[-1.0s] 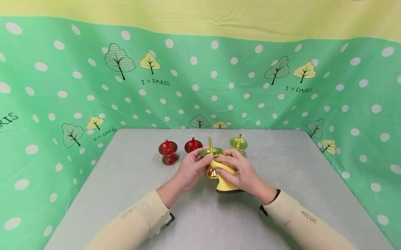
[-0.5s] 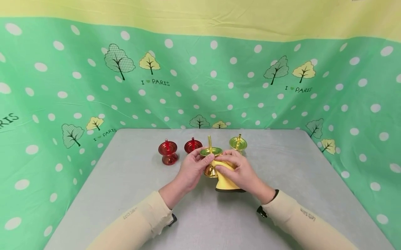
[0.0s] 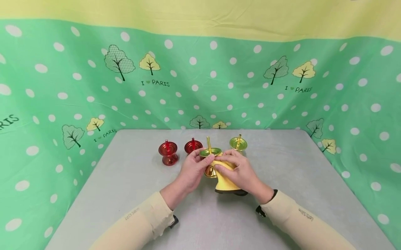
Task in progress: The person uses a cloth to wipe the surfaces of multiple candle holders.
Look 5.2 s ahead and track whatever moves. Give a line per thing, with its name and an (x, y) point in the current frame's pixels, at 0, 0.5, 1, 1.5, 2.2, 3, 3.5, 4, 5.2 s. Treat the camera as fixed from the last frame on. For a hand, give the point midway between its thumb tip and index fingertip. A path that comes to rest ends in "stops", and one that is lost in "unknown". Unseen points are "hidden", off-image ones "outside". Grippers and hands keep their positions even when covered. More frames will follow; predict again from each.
right hand: (213, 164) (215, 158) (216, 157) (218, 158) (213, 162) (214, 164) (217, 162) (215, 163) (217, 156)

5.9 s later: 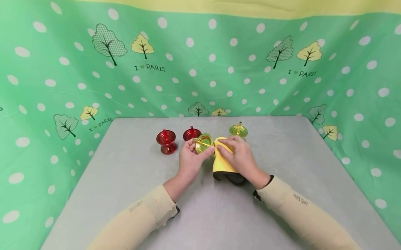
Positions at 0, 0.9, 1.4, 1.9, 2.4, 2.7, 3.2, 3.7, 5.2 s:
right hand: (215, 146) (211, 148) (212, 148) (210, 151) (214, 149) (212, 151) (209, 155) (212, 156) (212, 158)

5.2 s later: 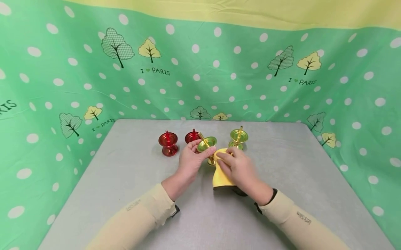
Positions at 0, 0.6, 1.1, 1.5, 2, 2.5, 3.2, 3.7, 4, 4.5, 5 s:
gold candle holder: (208, 148) (210, 149) (211, 155) (209, 150) (209, 146) (208, 144) (209, 144) (221, 145) (221, 143) (223, 146) (225, 147)
yellow cloth with dark edge: (224, 171) (224, 175) (231, 179) (222, 179) (225, 170) (226, 167) (224, 172) (252, 174) (253, 175) (254, 174) (258, 174)
left hand: (206, 144) (212, 146) (211, 151) (211, 149) (210, 147) (209, 144) (210, 143) (219, 147) (217, 145) (220, 148) (222, 150)
right hand: (214, 160) (213, 163) (219, 165) (211, 165) (216, 156) (214, 154) (213, 158) (241, 156) (242, 156) (245, 155) (250, 155)

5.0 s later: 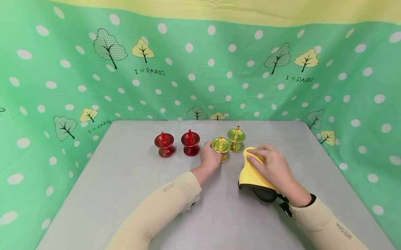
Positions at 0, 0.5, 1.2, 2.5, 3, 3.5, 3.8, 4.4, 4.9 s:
yellow cloth with dark edge: (255, 175) (252, 175) (250, 176) (248, 177) (248, 177) (236, 175) (226, 175) (221, 173) (218, 172)
red candle holder: (190, 142) (190, 142) (190, 142) (190, 143) (193, 147) (190, 157) (195, 160) (202, 161) (203, 163)
left hand: (219, 150) (212, 148) (183, 149) (191, 138) (194, 139) (195, 150) (202, 156) (207, 158) (207, 159)
right hand: (246, 156) (243, 156) (240, 156) (238, 159) (237, 158) (226, 158) (214, 161) (205, 162) (204, 163)

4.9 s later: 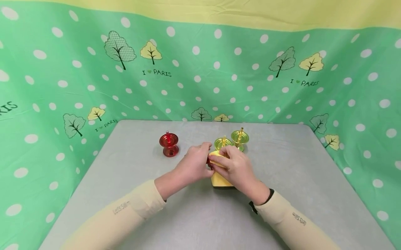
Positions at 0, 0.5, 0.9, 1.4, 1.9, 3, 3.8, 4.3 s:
yellow cloth with dark edge: (222, 172) (231, 165) (230, 167) (229, 166) (228, 167) (229, 177) (228, 180) (231, 179)
red candle holder: (208, 161) (204, 158) (203, 164) (204, 168) (203, 170) (207, 167) (207, 163) (209, 160)
right hand: (208, 163) (222, 154) (220, 160) (215, 163) (213, 167) (218, 167) stops

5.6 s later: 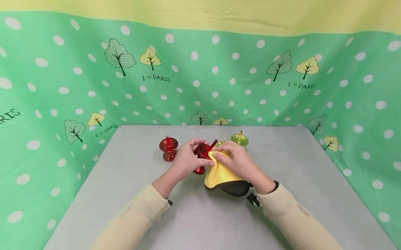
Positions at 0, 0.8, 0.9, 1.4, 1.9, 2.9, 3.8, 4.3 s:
red candle holder: (202, 156) (205, 154) (205, 153) (206, 153) (205, 155) (202, 155) (204, 156) (203, 171)
left hand: (209, 152) (209, 154) (208, 154) (209, 154) (209, 154) (207, 155) (207, 155) (204, 168)
right hand: (211, 155) (210, 159) (209, 160) (211, 160) (212, 158) (211, 160) (214, 161) (211, 166)

